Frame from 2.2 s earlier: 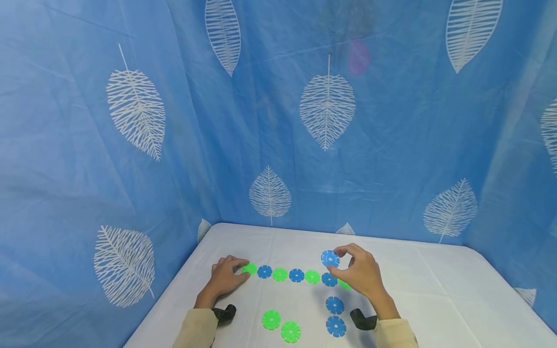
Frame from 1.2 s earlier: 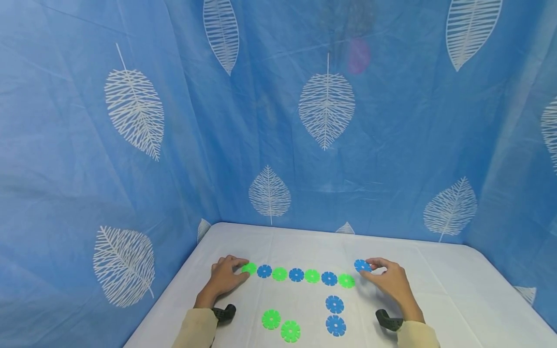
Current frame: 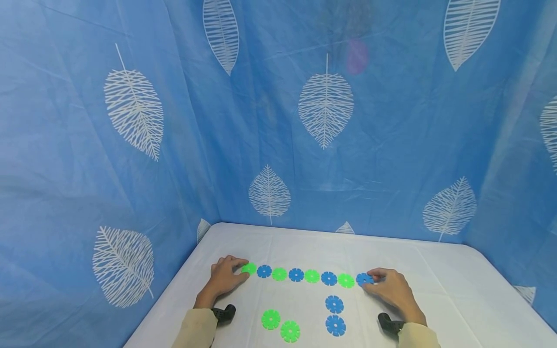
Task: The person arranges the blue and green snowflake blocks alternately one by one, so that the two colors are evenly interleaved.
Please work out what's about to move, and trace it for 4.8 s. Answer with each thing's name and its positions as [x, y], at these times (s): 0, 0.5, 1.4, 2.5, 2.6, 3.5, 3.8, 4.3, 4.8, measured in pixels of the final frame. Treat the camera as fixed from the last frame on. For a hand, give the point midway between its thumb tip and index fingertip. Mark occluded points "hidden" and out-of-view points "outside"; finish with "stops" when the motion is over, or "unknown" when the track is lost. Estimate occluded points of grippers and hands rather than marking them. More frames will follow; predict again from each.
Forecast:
right hand: [368, 283] [368, 284] [372, 277] [332, 265] [324, 272] [292, 323] [293, 331] stops

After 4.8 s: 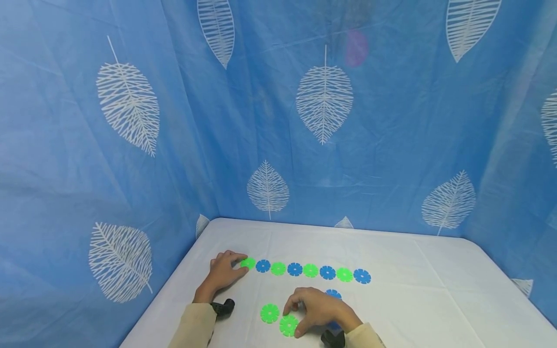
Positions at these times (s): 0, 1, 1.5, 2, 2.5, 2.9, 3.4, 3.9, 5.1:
green snowflake block: [289, 326] [286, 327] [286, 331] [295, 318] [322, 289] [349, 271] [372, 266] [378, 272] [378, 280]
right hand: [292, 327] [288, 330] [287, 333] [297, 320] [324, 293] [352, 275] [376, 268] [382, 274] [383, 283]

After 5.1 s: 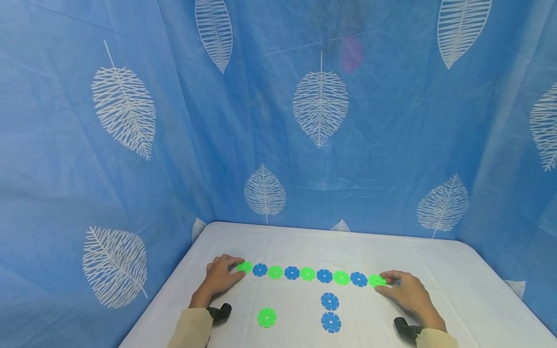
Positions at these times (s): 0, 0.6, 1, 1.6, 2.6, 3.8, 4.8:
right hand: [381, 284] [381, 285] [383, 278] [375, 258] [341, 276] [330, 300] [331, 304]

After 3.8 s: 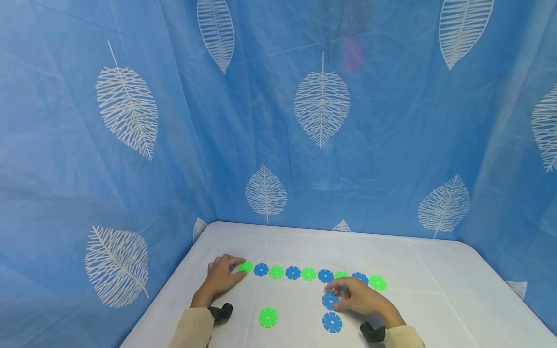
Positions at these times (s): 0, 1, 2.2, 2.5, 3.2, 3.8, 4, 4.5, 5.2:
blue snowflake block: [331, 301] [331, 302] [331, 301] [332, 301] [340, 289] [358, 263] [370, 258] [386, 263] [398, 278]
right hand: [331, 300] [332, 304] [333, 304] [333, 305] [343, 291] [362, 267] [374, 261] [389, 265] [401, 279]

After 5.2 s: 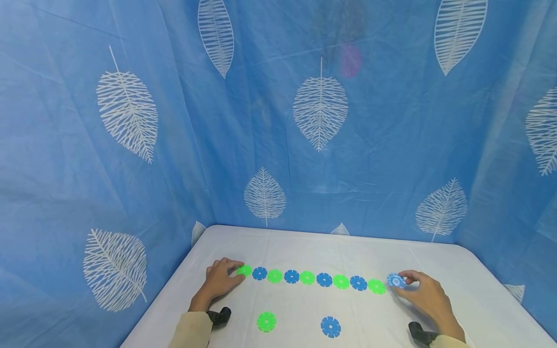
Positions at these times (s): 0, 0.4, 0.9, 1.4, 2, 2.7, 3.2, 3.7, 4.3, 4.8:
right hand: [399, 283] [400, 288] [399, 290] [399, 291] [396, 288] [368, 261] [329, 264] [289, 280] [266, 310] [267, 320]

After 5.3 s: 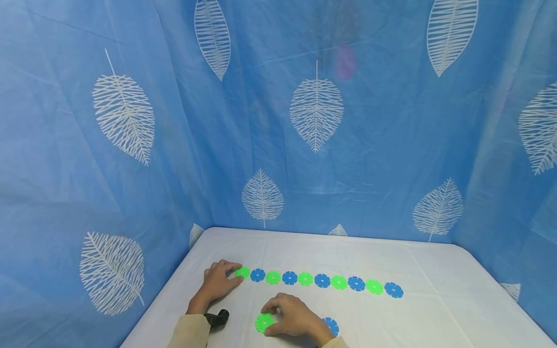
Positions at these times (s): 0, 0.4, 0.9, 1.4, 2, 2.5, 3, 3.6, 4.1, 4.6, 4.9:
green snowflake block: [265, 323] [265, 324] [266, 325] [264, 321] [277, 296] [319, 277] [372, 270] [414, 271] [415, 282] [414, 288] [413, 290]
right hand: [265, 326] [265, 326] [264, 328] [262, 323] [276, 299] [319, 279] [375, 272] [416, 272] [417, 284] [416, 290] [415, 291]

